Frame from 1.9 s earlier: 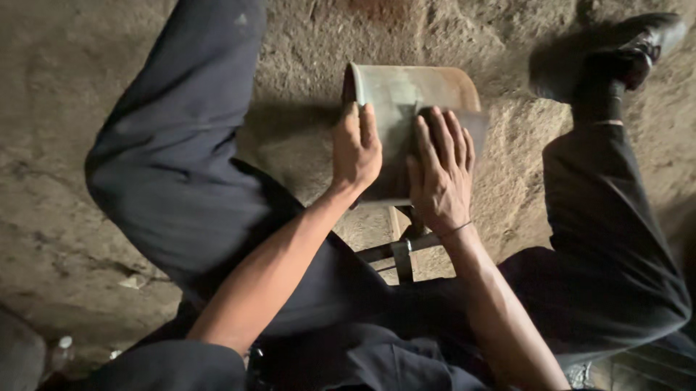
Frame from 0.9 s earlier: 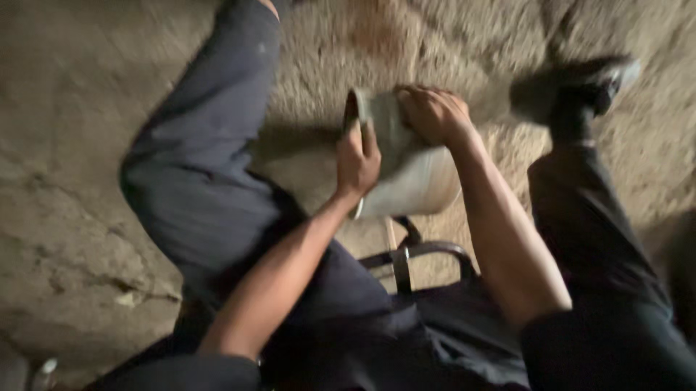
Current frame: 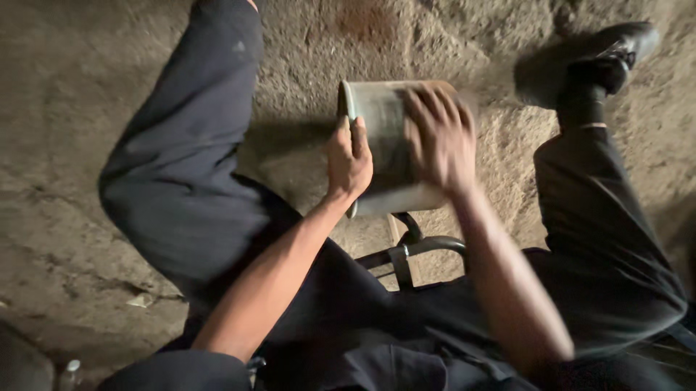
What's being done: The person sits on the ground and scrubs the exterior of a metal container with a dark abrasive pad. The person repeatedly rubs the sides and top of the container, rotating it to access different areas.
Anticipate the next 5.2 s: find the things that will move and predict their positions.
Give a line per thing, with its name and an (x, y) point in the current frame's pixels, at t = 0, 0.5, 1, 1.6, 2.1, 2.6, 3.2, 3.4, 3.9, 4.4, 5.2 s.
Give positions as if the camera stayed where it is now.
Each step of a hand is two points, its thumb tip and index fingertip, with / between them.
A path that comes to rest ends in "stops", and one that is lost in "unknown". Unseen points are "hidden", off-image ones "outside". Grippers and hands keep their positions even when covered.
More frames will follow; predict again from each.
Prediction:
rusty cylindrical metal container: (402, 147) (402, 146) (401, 146) (403, 145) (396, 148) (383, 134) (376, 133) (383, 135) (406, 145) stops
dark square abrasive pad: (442, 114) (446, 155) (447, 141) (437, 146) (435, 106) (429, 135) (427, 136) (439, 148) (431, 98) (438, 103) (441, 107)
left hand: (360, 123)/(359, 132) (361, 125)/(364, 133) (361, 121)/(361, 124) (361, 120)/(363, 129) (357, 95)/(345, 93) (346, 68)/(327, 80) (346, 85)/(318, 74) (351, 80)/(324, 77) (371, 105)/(363, 123) stops
right hand: (407, 129)/(410, 94) (414, 175)/(421, 140) (410, 166)/(417, 126) (402, 172)/(409, 133) (396, 113)/(400, 82) (382, 151)/(402, 114) (385, 152)/(399, 128) (393, 154)/(408, 124) (389, 100)/(398, 79) (398, 99)/(403, 77) (390, 115)/(408, 78)

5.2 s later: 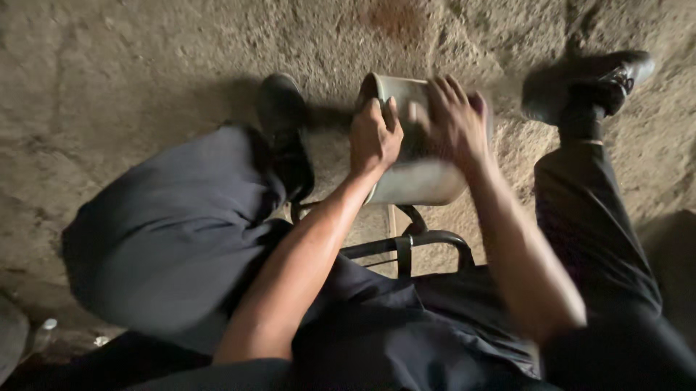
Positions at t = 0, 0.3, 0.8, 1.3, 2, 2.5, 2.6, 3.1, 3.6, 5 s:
dark square abrasive pad: (458, 109) (453, 101) (458, 120) (454, 147) (456, 107) (460, 117) (446, 91) (452, 90) (455, 91) (456, 98)
left hand: (394, 97)/(385, 114) (393, 100)/(385, 114) (391, 103)/(386, 119) (391, 103)/(386, 121) (386, 96)/(384, 114) (386, 98)/(382, 115) (386, 94)/(386, 117) (388, 93)/(385, 108) (383, 92)/(377, 81) (383, 87)/(381, 107)
right hand: (410, 110)/(430, 77) (415, 97)/(425, 83) (412, 124)/(433, 88) (409, 168)/(433, 120) (406, 112)/(429, 74) (414, 132)/(433, 84) (403, 109)/(415, 67) (417, 90)/(410, 72) (424, 91)/(423, 73) (421, 88)/(419, 66)

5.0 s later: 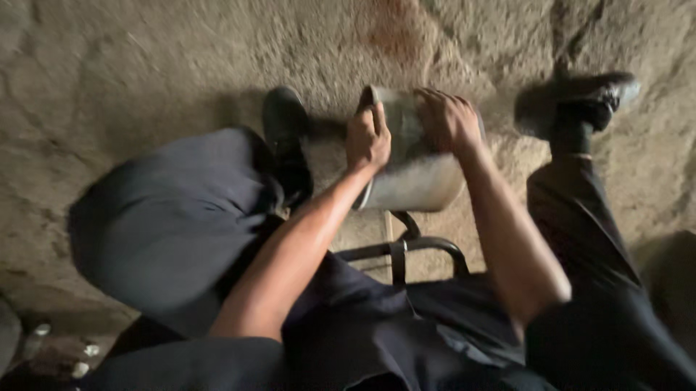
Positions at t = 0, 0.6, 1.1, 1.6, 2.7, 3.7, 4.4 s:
dark square abrasive pad: (449, 112) (443, 110) (453, 122) (448, 146) (429, 157) (426, 161) (427, 139)
left hand: (381, 102)/(378, 121) (381, 84)/(378, 104) (379, 81)/(377, 102) (379, 87)/(378, 108) (376, 93)/(378, 111) (372, 88)/(376, 123) (374, 97)/(380, 127)
right hand: (416, 102)/(415, 83) (406, 92)/(405, 82) (418, 100)/(416, 76) (412, 141)/(415, 118) (401, 168)/(400, 148) (396, 170)/(396, 146) (397, 142)/(399, 115)

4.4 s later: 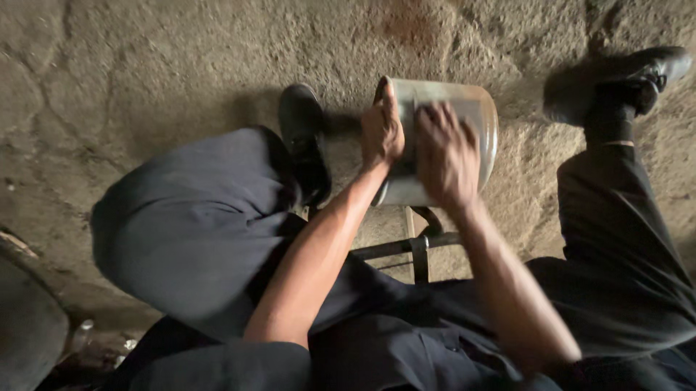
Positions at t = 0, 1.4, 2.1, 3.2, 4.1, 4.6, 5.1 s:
dark square abrasive pad: (447, 129) (428, 92) (476, 132) (483, 123) (482, 111) (483, 138) (475, 162)
left hand: (390, 89)/(397, 120) (389, 81)/(397, 104) (391, 81)/(390, 116) (394, 85)/(391, 113) (392, 92)/(389, 117) (398, 94)/(389, 117) (392, 98)/(387, 125)
right hand: (415, 135)/(417, 106) (405, 93)/(410, 86) (443, 142)/(452, 110) (444, 129)/(459, 96) (433, 113)/(449, 83) (425, 161)/(463, 119) (418, 199)/(455, 153)

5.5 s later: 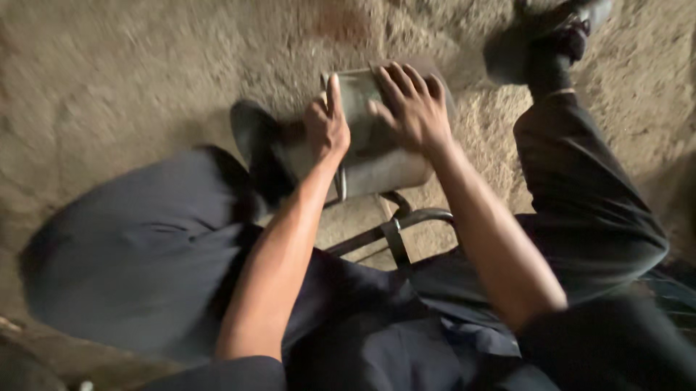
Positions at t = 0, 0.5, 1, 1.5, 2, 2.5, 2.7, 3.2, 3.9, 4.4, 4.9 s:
rusty cylindrical metal container: (387, 134) (379, 133) (378, 135) (347, 121) (354, 122) (356, 132) (356, 129) (358, 115) (369, 124) (375, 128) (378, 124)
dark square abrasive pad: (411, 87) (408, 81) (398, 98) (387, 106) (395, 104) (388, 78) (395, 111) (395, 85) (393, 95) (381, 96) (372, 7)
left hand: (335, 78)/(339, 101) (336, 71)/(333, 92) (395, 78)/(385, 46) (401, 108)/(391, 77) (413, 113)/(399, 72) (418, 58)/(394, 57) (415, 132)/(398, 89) (419, 92)/(399, 53) (423, 110)/(403, 68) (405, 108)/(383, 58) outside
right hand: (372, 108)/(383, 70) (360, 78)/(372, 55) (414, 110)/(412, 83) (414, 109)/(389, 125) (428, 120)/(390, 130) (434, 126)/(405, 146) (434, 135)/(405, 148) (438, 120)/(412, 143) (449, 109)/(430, 114) (437, 113)/(445, 107) (317, 129)/(334, 82)

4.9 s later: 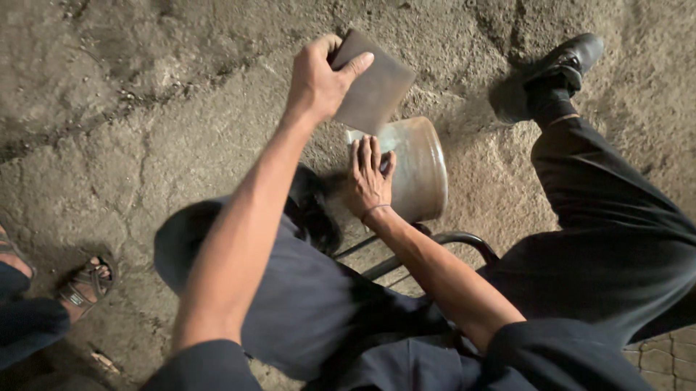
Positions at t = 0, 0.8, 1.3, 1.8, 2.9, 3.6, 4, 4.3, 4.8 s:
rusty cylindrical metal container: (398, 171) (398, 141) (414, 122) (405, 128) (399, 158) (402, 150) (405, 148) (410, 144) (411, 134)
dark square abrasive pad: (368, 83) (351, 37) (327, 31) (300, 72) (313, 20) (325, 38) (342, 56) (358, 53) (375, 128)
left hand: (371, 58)/(348, 64) (319, 4)/(314, 21) (309, 1)/(294, 19) (272, 20)/(247, 10) outside/(274, 24) (281, 1)/(268, 19) (281, 18)/(277, 46) (298, 16)/(298, 38) (379, 88)/(368, 78)
right hand: (348, 181)/(357, 142) (436, 113)/(434, 99) (446, 90)/(463, 63) (428, 64)/(441, 38) (419, 143)/(405, 123) (449, 148)/(422, 139) (444, 160)/(450, 144) (440, 132)/(433, 143) (437, 102)/(433, 111)

